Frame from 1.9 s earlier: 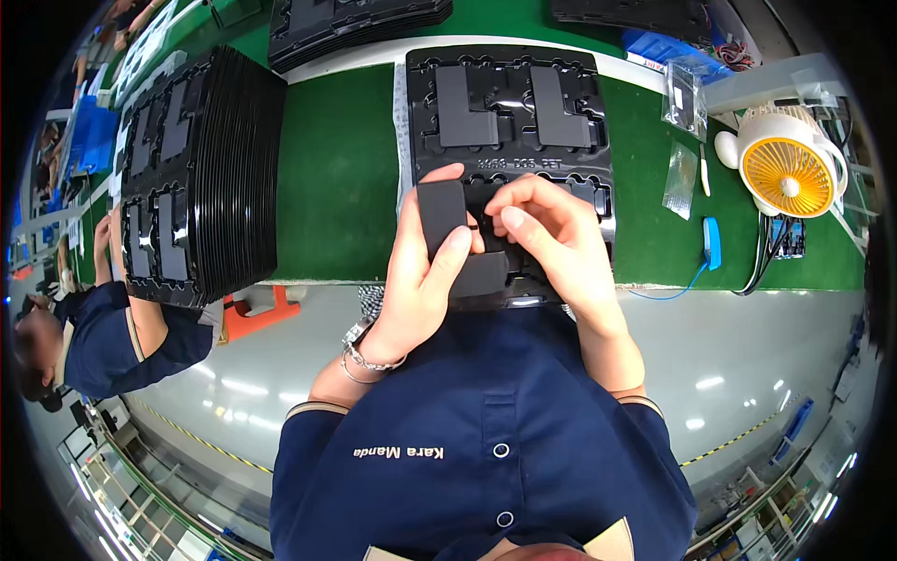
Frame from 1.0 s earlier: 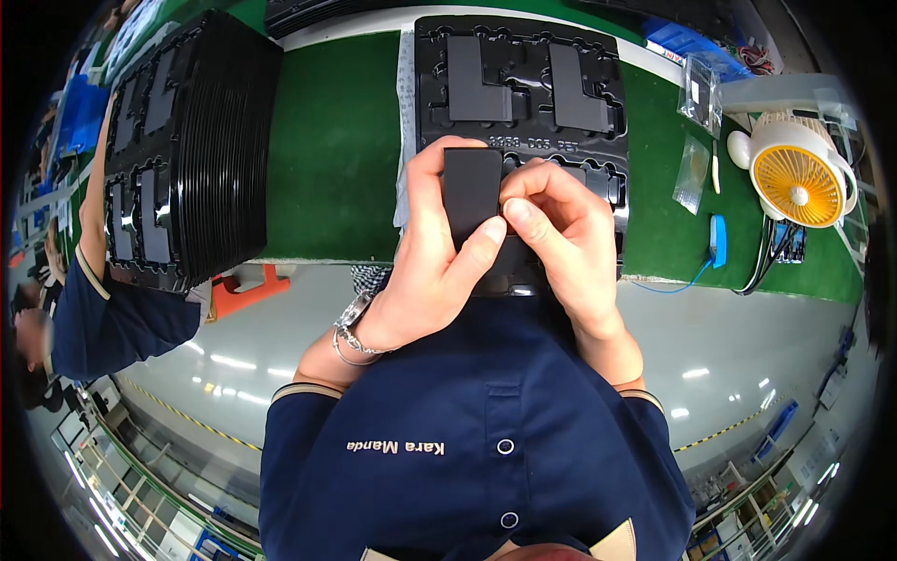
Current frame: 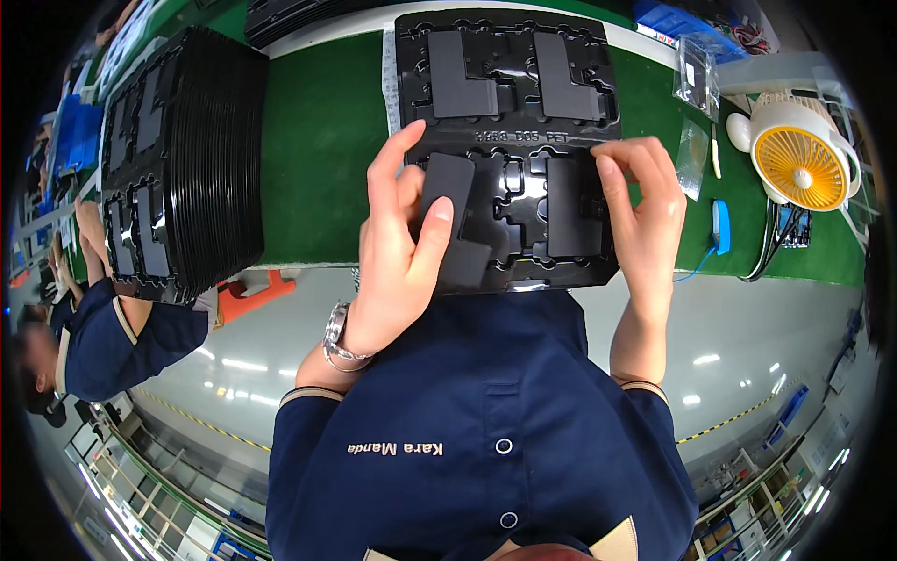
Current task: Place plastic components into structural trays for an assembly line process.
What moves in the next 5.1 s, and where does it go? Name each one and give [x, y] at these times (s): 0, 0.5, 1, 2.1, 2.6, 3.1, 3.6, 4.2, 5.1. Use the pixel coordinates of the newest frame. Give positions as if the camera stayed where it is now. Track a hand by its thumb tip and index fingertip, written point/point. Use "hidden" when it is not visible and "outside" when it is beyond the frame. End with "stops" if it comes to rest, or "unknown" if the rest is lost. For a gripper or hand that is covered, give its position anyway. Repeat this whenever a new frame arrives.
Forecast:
black plastic tray: [507, 140] [507, 140] [507, 140] [507, 140] [507, 140] [507, 140] [493, 57] outside outside
dark L-shaped plastic part: [450, 210] [475, 207] hidden hidden outside stops
dark L-shaped plastic part: [566, 210] [568, 222] [457, 194] [476, 191] [484, 239] [587, 203] outside stops
left hand: [441, 203]/[419, 138] [461, 183]/[456, 132] [478, 208]/[487, 198] [495, 209]/[494, 183] [507, 199]/[504, 251] [424, 197]/[396, 149] [376, 97]/[345, 48] outside [401, 51]/[385, 0]
right hand: [602, 163]/[605, 156] [577, 185]/[591, 164] [519, 172]/[520, 154] [510, 196]/[510, 187] [522, 181]/[520, 166] [614, 158]/[604, 142] [679, 166]/[673, 155] [660, 163]/[646, 157] [469, 49]/[479, 38]

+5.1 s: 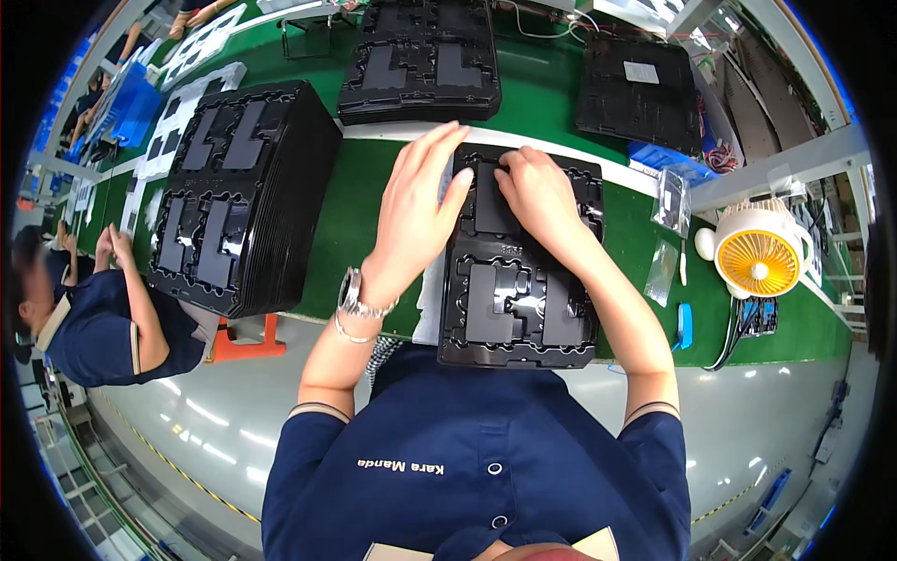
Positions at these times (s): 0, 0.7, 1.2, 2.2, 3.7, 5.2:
dark L-shaped plastic part: [491, 201] [484, 226] [496, 238] [507, 255] [497, 193] [497, 193]
dark L-shaped plastic part: [561, 195] [561, 195] [561, 195] [561, 195] [512, 227] [543, 244]
left hand: [464, 174]/[462, 131] [496, 238]/[498, 236] [511, 254]/[505, 244] [505, 249]/[518, 258] [530, 238]/[531, 229] [525, 221]/[523, 229]
right hand: [503, 176]/[511, 168] [523, 219]/[520, 217] [520, 245]/[526, 242] [531, 230]/[526, 223] [540, 228]/[535, 232] [572, 200]/[558, 182]

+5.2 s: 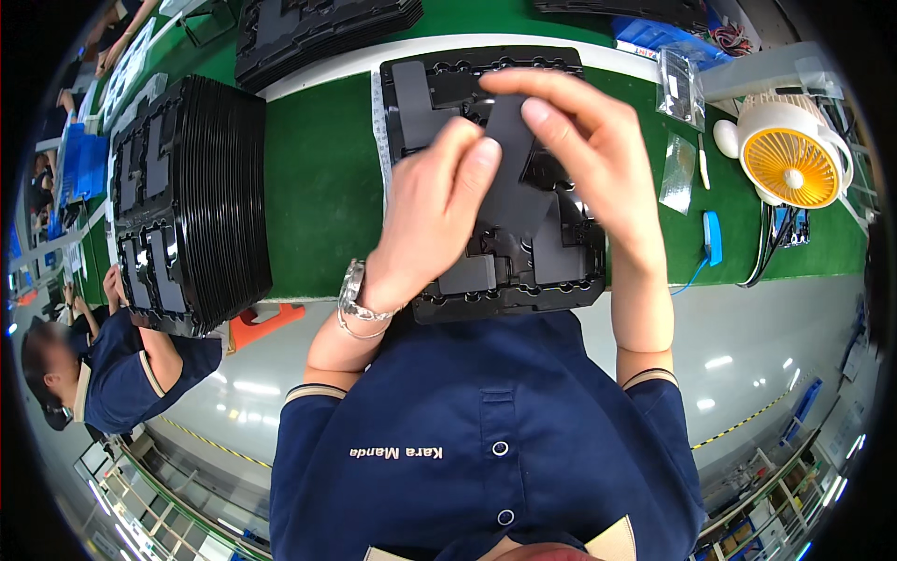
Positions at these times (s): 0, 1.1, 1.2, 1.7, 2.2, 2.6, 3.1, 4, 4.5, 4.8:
dark L-shaped plastic part: [510, 165] [540, 115] stops
dark L-shaped plastic part: [465, 275] [451, 261] [450, 239] [445, 219] [454, 233] [458, 234] [456, 274] hidden hidden hidden
dark L-shaped plastic part: [554, 252] hidden hidden hidden hidden hidden hidden [522, 248] [448, 213] [453, 213]
left hand: [478, 139]/[482, 149] [420, 212]/[420, 185] [452, 242]/[448, 212] [467, 233]/[467, 212] [473, 252]/[464, 221] [478, 257]/[469, 225] [482, 251]/[481, 303] [498, 265]/[488, 221] [472, 231]/[468, 222] [475, 231]/[471, 211]
right hand: [535, 99]/[512, 79] [464, 237]/[475, 216] [462, 225]/[482, 208] [477, 222]/[483, 217] [477, 233]/[482, 233] [478, 240]/[487, 235] [496, 221]/[503, 219] [524, 218]/[547, 202] [493, 215]/[492, 211] [487, 218]/[488, 218]

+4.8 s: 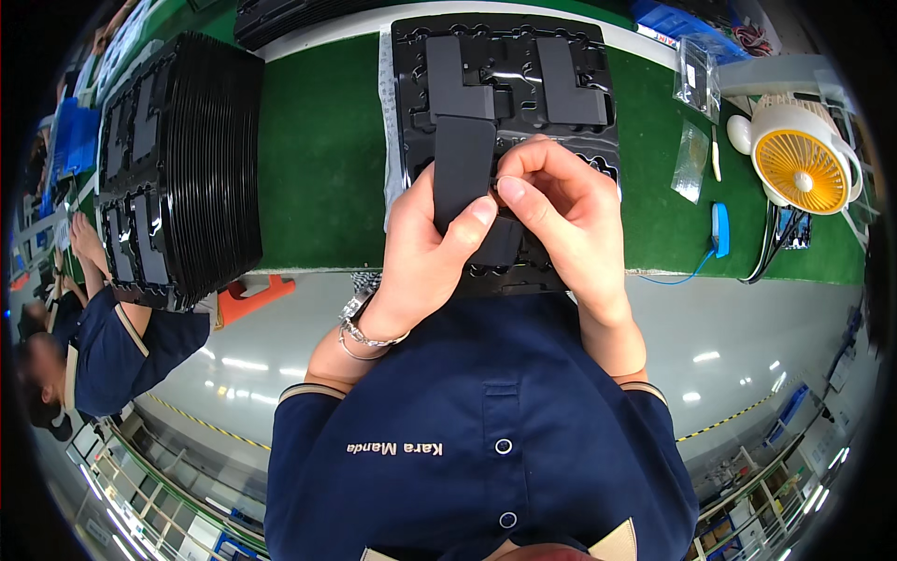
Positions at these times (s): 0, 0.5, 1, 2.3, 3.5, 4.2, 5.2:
black plastic tray: [505, 137] [505, 137] [505, 137] [505, 137] [552, 102] outside outside
dark L-shaped plastic part: [464, 180] [473, 184] [478, 189] outside stops
left hand: [488, 199]/[484, 179] [492, 211]/[484, 175] [497, 219]/[492, 181] [451, 246]/[462, 186] [415, 160]/[410, 119] outside outside
right hand: [503, 185]/[503, 186] [510, 184]/[504, 182] [505, 196]/[506, 193] [599, 130]/[600, 105] [686, 146]/[703, 81] [621, 46]/[612, 28] [606, 56]/[597, 41]

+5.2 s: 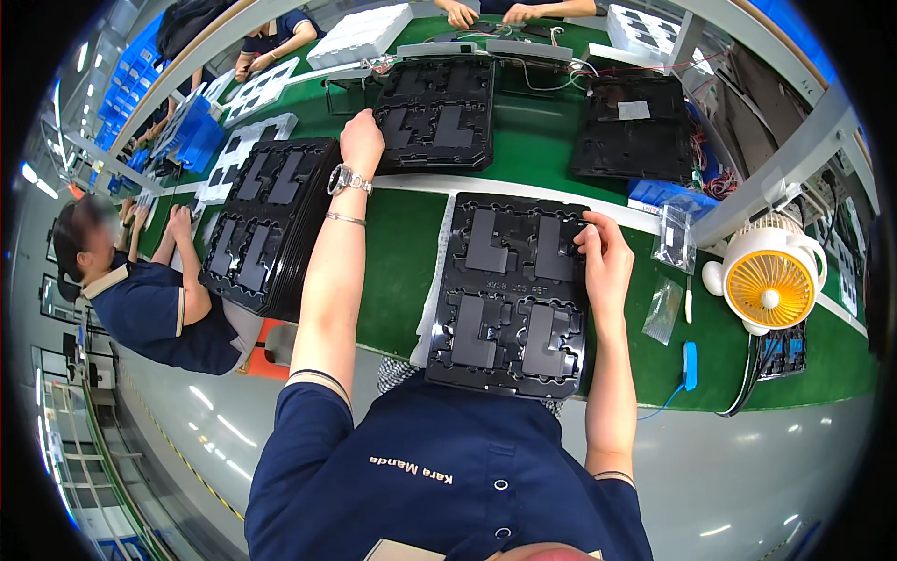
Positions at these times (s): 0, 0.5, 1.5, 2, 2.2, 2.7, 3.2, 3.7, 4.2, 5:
black plastic tray: [435, 109] [434, 107] [431, 106] [428, 148] stops
dark L-shaped plastic part: [482, 243] [482, 243] [482, 243] [486, 242] [464, 246] [465, 274] [472, 284] [470, 285] [476, 283] [479, 238]
left hand: [370, 121]/[371, 120] [392, 107]/[381, 106] [400, 103]/[368, 95] [454, 253]/[450, 221] [476, 266]/[467, 235] [478, 290]/[485, 280] [485, 299]/[489, 282] [482, 301]/[484, 282] [486, 300]/[495, 288] [478, 252]/[476, 228]
right hand: [590, 227]/[587, 216] [589, 228]/[585, 218] [569, 229]/[565, 223] [494, 218]/[505, 208] [479, 227]/[488, 222] [488, 282]/[492, 286] [491, 291]/[498, 288] [490, 288]/[491, 289] [496, 280]/[496, 283] [557, 230]/[567, 220]

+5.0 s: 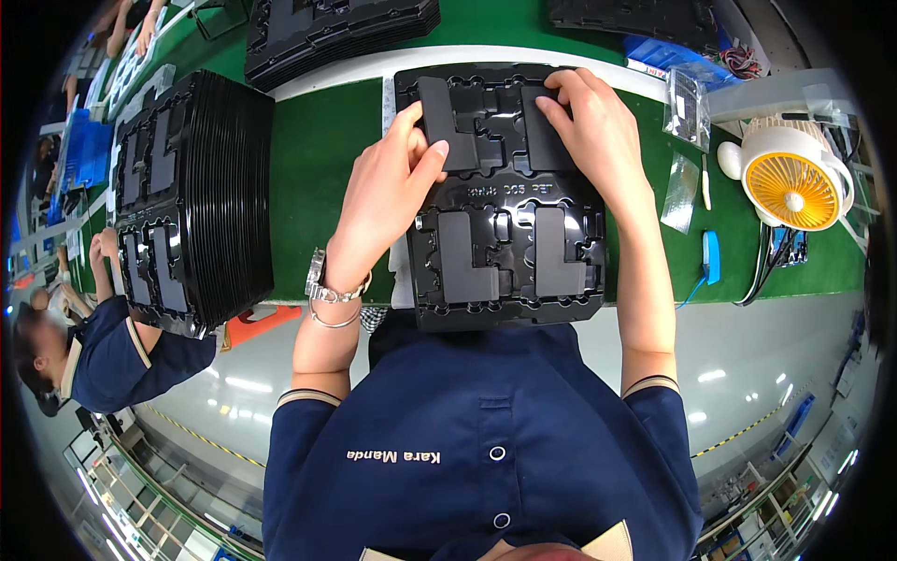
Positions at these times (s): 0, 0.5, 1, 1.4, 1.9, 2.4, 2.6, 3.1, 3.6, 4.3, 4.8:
dark L-shaped plastic part: [544, 133] [476, 165] [480, 176] [479, 179] [478, 215] [579, 102] [545, 128] hidden hidden [533, 144] [533, 144]
left hand: [444, 150]/[432, 116] [495, 176]/[495, 162] [499, 190]/[490, 162] [505, 200]/[497, 178] [503, 185]/[497, 243] [450, 155]/[435, 113] [470, 184]/[453, 134] [413, 192]/[406, 154] [461, 257]/[446, 213] [477, 257]/[475, 228] [478, 260]/[475, 231]
right hand: [547, 101]/[558, 88] [521, 127]/[524, 123] [508, 175]/[516, 170] [508, 180]/[506, 179] [522, 148]/[523, 152] [598, 59]/[587, 44] [560, 80]/[554, 68] [477, 236]/[473, 209] [471, 235]/[487, 221] [483, 245]/[488, 238] [482, 241]/[483, 240]

